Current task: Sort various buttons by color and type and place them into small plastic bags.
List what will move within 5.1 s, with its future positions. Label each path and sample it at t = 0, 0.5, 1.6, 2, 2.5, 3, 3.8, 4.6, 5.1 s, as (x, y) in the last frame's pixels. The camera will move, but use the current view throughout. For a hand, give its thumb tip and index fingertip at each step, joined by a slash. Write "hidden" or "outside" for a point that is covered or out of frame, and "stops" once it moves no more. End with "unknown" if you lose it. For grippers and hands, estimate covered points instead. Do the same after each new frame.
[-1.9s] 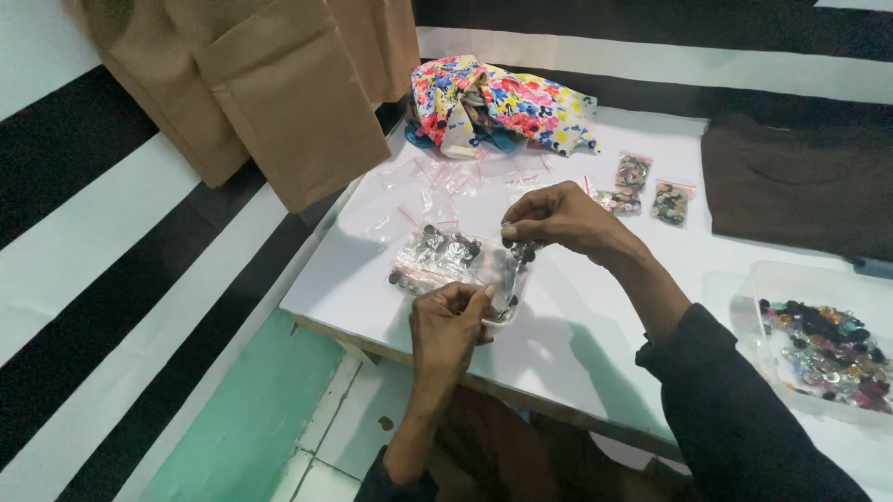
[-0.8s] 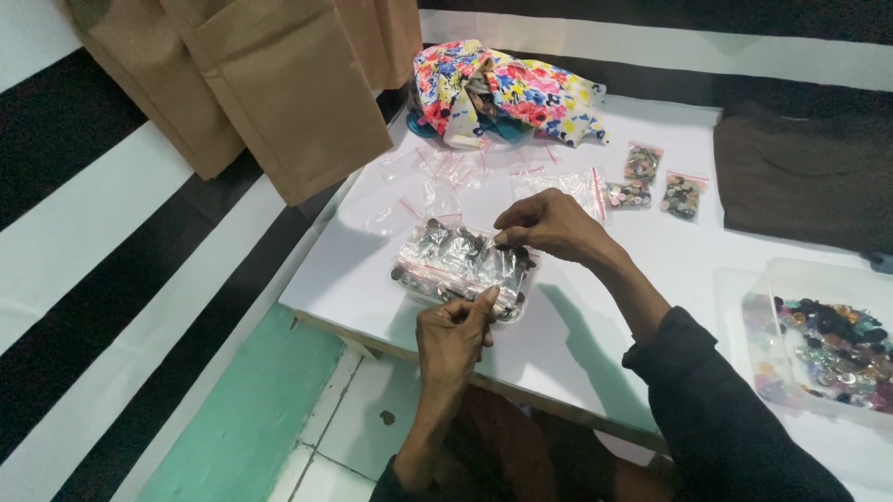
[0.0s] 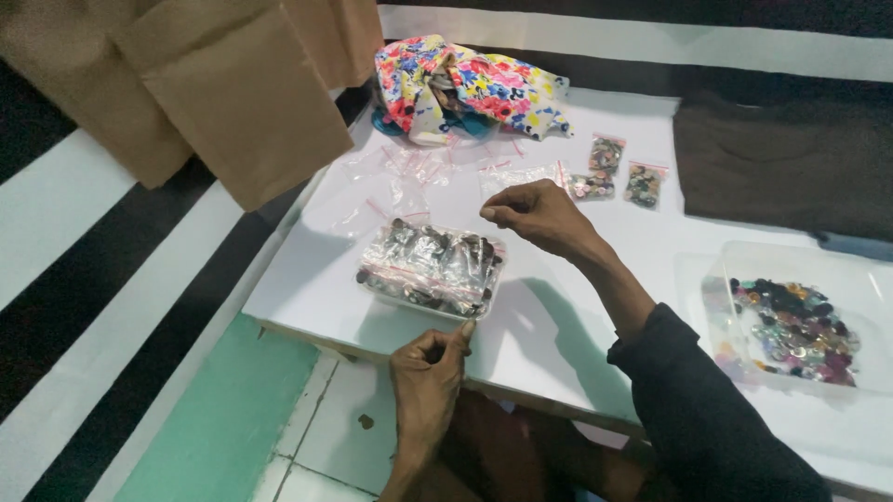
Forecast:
left hand: (470, 323)/(465, 358) (668, 337)/(662, 326) (759, 323)/(759, 318) (757, 298)/(773, 291) (786, 288)/(798, 281) (807, 280)/(829, 278) (808, 300)/(824, 286) (787, 298)/(809, 287) (782, 308)/(802, 305)
right hand: (484, 213)/(482, 213) (659, 214)/(655, 224) (818, 333)/(802, 326) (813, 329)/(803, 319) (816, 305)/(800, 297) (839, 293)/(816, 285) (834, 309)/(813, 294) (843, 317)/(820, 297) (820, 328)/(799, 320)

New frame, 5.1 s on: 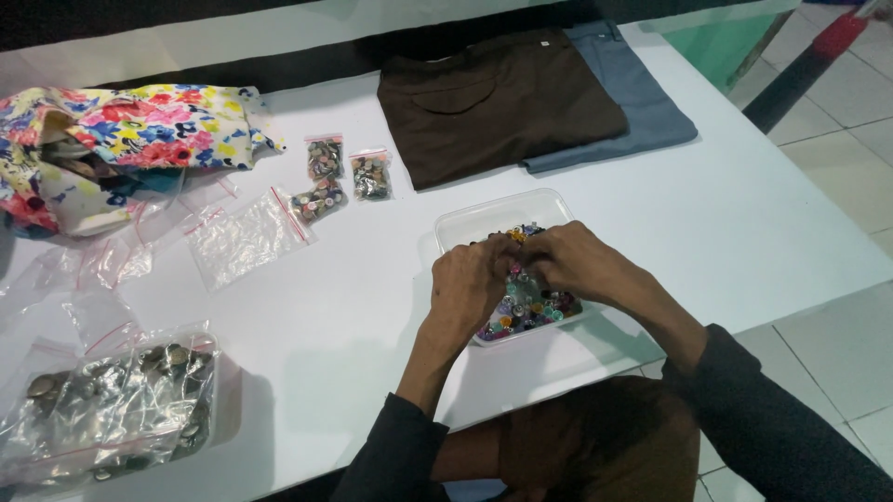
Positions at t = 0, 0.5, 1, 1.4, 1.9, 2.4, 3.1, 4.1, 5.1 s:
left hand: (503, 262)/(516, 251) (502, 254)/(512, 242) (501, 264)/(510, 252) (499, 259)/(509, 247) (499, 258)/(506, 247) (496, 257)/(503, 247) (492, 268)/(499, 258) (487, 273)/(494, 261) (491, 266)/(497, 255)
right hand: (536, 265)/(523, 262) (533, 245)/(522, 241) (545, 277)/(537, 266) (533, 284)/(524, 279) (524, 308)/(514, 299) (523, 291)/(518, 293) (529, 296)/(527, 293) (516, 307)/(515, 305) (510, 283)/(498, 279)

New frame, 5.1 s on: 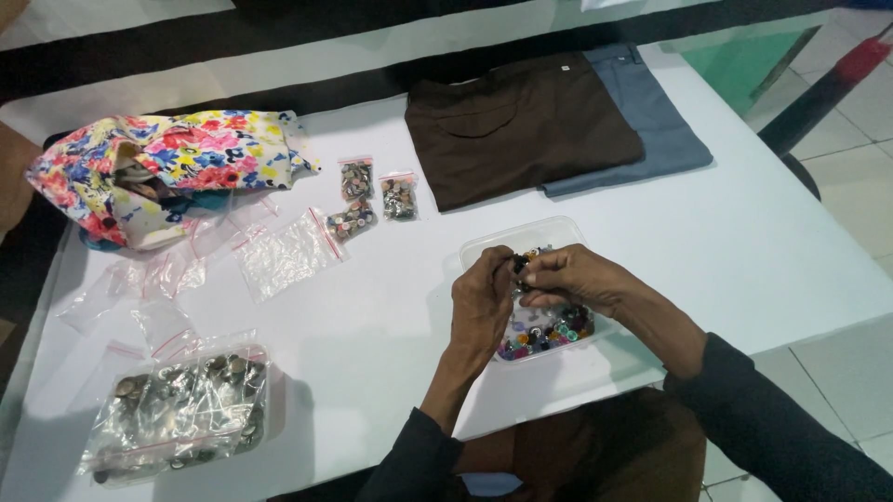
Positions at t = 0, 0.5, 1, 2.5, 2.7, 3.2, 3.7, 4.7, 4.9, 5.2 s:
few dark round buttons: (520, 280) (517, 285) (526, 268) (402, 320) stops
left hand: (507, 268)/(513, 257) (505, 273)/(514, 263) (517, 267)/(525, 257) (397, 337)/(380, 313) (403, 326)/(392, 306) (488, 278)/(504, 271) (486, 273)/(503, 252) (491, 270)/(513, 257) (494, 269)/(516, 253) (501, 266)/(515, 245)
right hand: (526, 284)/(514, 280) (521, 283)/(515, 278) (531, 262)/(519, 250) (409, 335)/(411, 309) (438, 349)/(434, 325) (528, 278)/(517, 274) (532, 286)/(519, 276) (546, 316)/(524, 335) (534, 293)/(520, 294) (521, 295)/(518, 297)

